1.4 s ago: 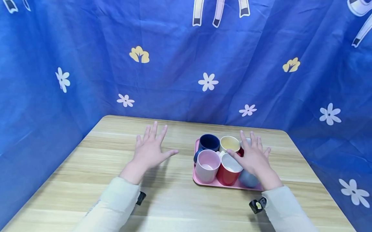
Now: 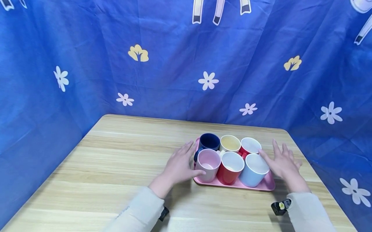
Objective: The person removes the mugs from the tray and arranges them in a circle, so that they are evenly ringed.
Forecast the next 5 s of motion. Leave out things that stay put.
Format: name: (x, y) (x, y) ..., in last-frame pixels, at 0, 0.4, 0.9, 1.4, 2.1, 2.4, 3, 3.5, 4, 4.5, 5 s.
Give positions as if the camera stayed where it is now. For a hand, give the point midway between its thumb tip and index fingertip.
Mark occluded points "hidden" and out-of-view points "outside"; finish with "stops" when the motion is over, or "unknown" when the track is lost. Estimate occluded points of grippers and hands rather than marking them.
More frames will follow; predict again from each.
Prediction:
pink mug: (208, 165) (208, 165) (208, 165) (208, 165) (208, 163) (208, 164) (208, 164) (208, 158) (201, 139) (178, 128) (168, 130)
left hand: (191, 157) (195, 160) (195, 161) (195, 161) (197, 163) (197, 163) (198, 163) (196, 157) (189, 138) (166, 126) (156, 127)
right hand: (259, 145) (266, 151) (268, 158) (265, 166) (260, 171) stops

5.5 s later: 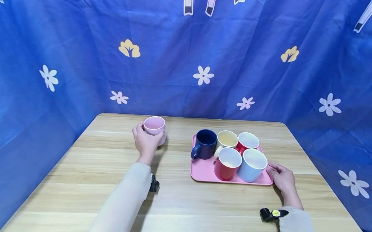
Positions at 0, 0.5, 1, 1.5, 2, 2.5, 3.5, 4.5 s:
left hand: (144, 128) (140, 128) (141, 129) (139, 129) (148, 127) (181, 134) (217, 158) (221, 159)

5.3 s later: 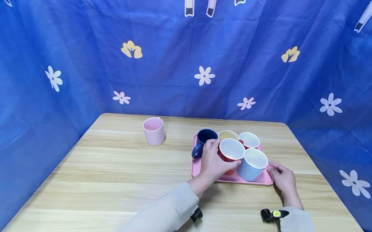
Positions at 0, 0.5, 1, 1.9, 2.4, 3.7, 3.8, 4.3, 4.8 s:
red mug with white inside: (230, 156) (223, 141) (195, 119) (133, 103) (119, 115) (131, 136) stops
left hand: (222, 150) (216, 136) (187, 113) (122, 94) (107, 106) (117, 131) (118, 131) (122, 132) (121, 132)

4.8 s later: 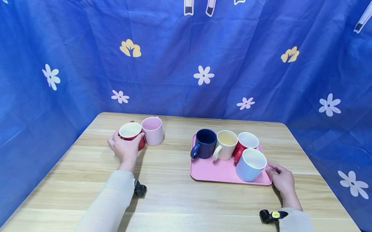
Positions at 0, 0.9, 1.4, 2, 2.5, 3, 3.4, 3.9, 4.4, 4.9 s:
left hand: (119, 132) (120, 109) (158, 108) (196, 121) (221, 134) (239, 149) (245, 160) stops

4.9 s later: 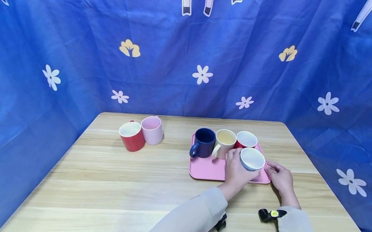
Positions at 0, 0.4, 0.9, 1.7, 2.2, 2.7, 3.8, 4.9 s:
light blue mug: (251, 162) (253, 159) (251, 146) (215, 123) (191, 118) (179, 126) (171, 135) (169, 134)
left hand: (243, 161) (246, 156) (243, 144) (206, 118) (182, 114) (170, 122) (161, 131) (159, 132)

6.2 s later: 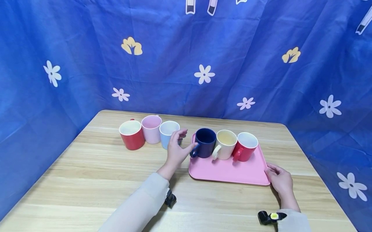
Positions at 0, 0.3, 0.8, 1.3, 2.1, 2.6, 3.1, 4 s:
navy blue mug: (205, 143) (205, 143) (204, 143) (203, 143) (194, 147) (179, 152) (160, 154) (131, 155)
left hand: (182, 137) (185, 142) (187, 152) (184, 151) (168, 152) (151, 156) (131, 158) (101, 159)

